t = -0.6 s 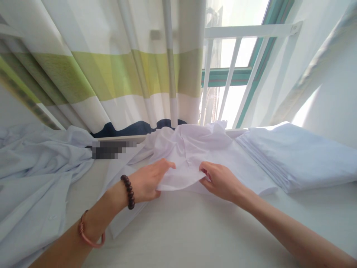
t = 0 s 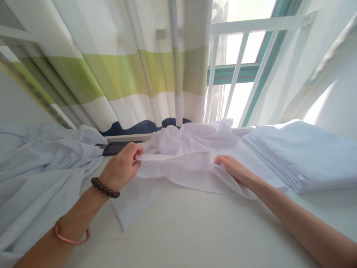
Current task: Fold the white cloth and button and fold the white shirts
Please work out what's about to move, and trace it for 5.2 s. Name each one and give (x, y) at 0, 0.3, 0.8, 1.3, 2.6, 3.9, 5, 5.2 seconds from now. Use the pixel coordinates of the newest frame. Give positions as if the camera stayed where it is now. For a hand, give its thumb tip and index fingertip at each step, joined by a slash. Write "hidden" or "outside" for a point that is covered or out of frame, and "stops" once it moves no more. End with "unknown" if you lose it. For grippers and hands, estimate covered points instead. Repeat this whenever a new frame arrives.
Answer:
white button-up shirt: (190, 160) (191, 162) (192, 164) (191, 163) (190, 167) (186, 176) (193, 179) (194, 179)
left hand: (138, 161)/(142, 158) (140, 163)/(146, 171) (141, 160)/(154, 152) (154, 177)/(164, 169) (147, 191)/(147, 179) (105, 209)/(110, 205) (191, 231)/(201, 205) (191, 240)/(201, 202)
right hand: (216, 162)/(218, 167) (211, 168)/(212, 168) (192, 193)/(187, 187) (202, 169)/(204, 173) (202, 182)/(194, 173) (215, 207)/(206, 202) (224, 210)/(234, 217) (220, 213)/(232, 217)

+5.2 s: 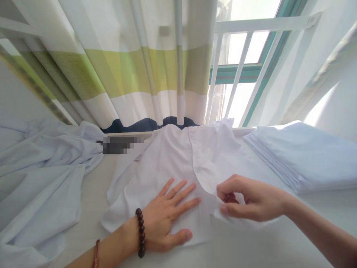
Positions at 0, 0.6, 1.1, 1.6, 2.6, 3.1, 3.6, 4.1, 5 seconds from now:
white button-up shirt: (195, 177) (194, 177) (194, 179) (195, 180) (195, 177) (193, 170) (193, 176) (193, 186) (201, 198)
left hand: (192, 237)/(201, 200) (192, 238)/(199, 198) (193, 238)/(198, 197) (190, 237)/(197, 204) (181, 230)/(189, 226) (145, 196)/(166, 186) (118, 207)/(127, 208) (164, 192)/(169, 172) (167, 195)/(172, 178)
right hand: (221, 211)/(233, 215) (210, 220)/(219, 223) (212, 226)/(219, 223) (211, 223)/(217, 227) (209, 260)/(210, 227) (215, 192)/(219, 203) (215, 228)/(217, 237) (202, 205)/(193, 186) (192, 179)/(188, 161)

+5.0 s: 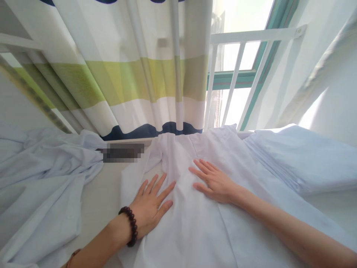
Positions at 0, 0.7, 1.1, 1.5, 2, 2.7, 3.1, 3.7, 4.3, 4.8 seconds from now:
white button-up shirt: (204, 205) (202, 200) (199, 197) (200, 196) (194, 192) (197, 194) (198, 191) (198, 190) (197, 180) (198, 180)
left hand: (169, 202)/(174, 185) (95, 170)/(104, 169) (113, 162)/(125, 154) (162, 191)/(165, 174) (181, 162)/(176, 151) (186, 166)/(181, 155) (186, 160)/(181, 151) (185, 168)/(181, 156) (189, 144)/(190, 141) (191, 145)/(192, 142)
right hand: (194, 186)/(190, 168) (190, 188)/(188, 169) (183, 204)/(183, 181) (178, 194)/(180, 174) (191, 164)/(192, 154) (200, 173)/(200, 162) (198, 163)/(200, 153) (199, 170)/(201, 160) (209, 138)/(208, 139) (209, 139)/(208, 136)

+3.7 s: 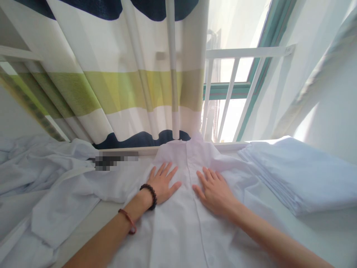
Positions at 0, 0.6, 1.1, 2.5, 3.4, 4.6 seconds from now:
white button-up shirt: (192, 207) (193, 195) (194, 195) (191, 193) (184, 209) (177, 209)
left hand: (179, 182)/(177, 168) (185, 155)/(186, 152) (187, 156)/(188, 153) (173, 153)/(169, 143) (146, 170)/(143, 165) (115, 179)/(110, 172)
right hand: (194, 185)/(197, 173) (205, 149)/(205, 150) (205, 150)/(205, 147) (200, 143)/(203, 138) (184, 171)/(187, 162) (183, 171)/(187, 162)

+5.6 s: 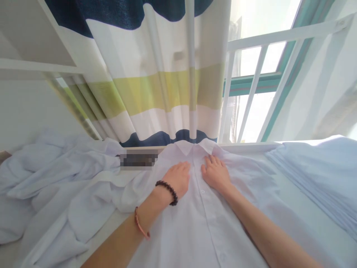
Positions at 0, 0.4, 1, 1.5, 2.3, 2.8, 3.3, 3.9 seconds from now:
white button-up shirt: (201, 208) (201, 208) (212, 204) (216, 200) (218, 197) (218, 198) (219, 198) (219, 201)
left hand: (187, 173)/(190, 166) (196, 175)/(193, 163) (227, 168)/(225, 159) unknown
right hand: (204, 164)/(205, 157) (209, 164)/(207, 156) (265, 159)/(273, 168) (258, 173)/(249, 171) (256, 139)/(257, 137) unknown

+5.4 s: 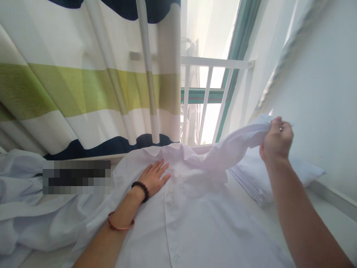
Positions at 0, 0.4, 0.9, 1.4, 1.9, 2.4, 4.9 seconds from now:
white button-up shirt: (174, 208) (174, 208) (174, 209) (177, 207) (177, 200) (170, 200) (177, 201)
left hand: (169, 175)/(169, 165) (167, 165)/(168, 166) (164, 162)/(166, 150) (174, 191)/(175, 201) (188, 171)/(191, 162) (178, 163)/(181, 162) (195, 175)/(199, 168)
right hand: (280, 117)/(271, 121) (197, 188)/(193, 187) (219, 191)/(208, 173) (226, 158)/(222, 157) (236, 158)/(230, 156) (226, 168)/(223, 173) (274, 147)/(281, 133)

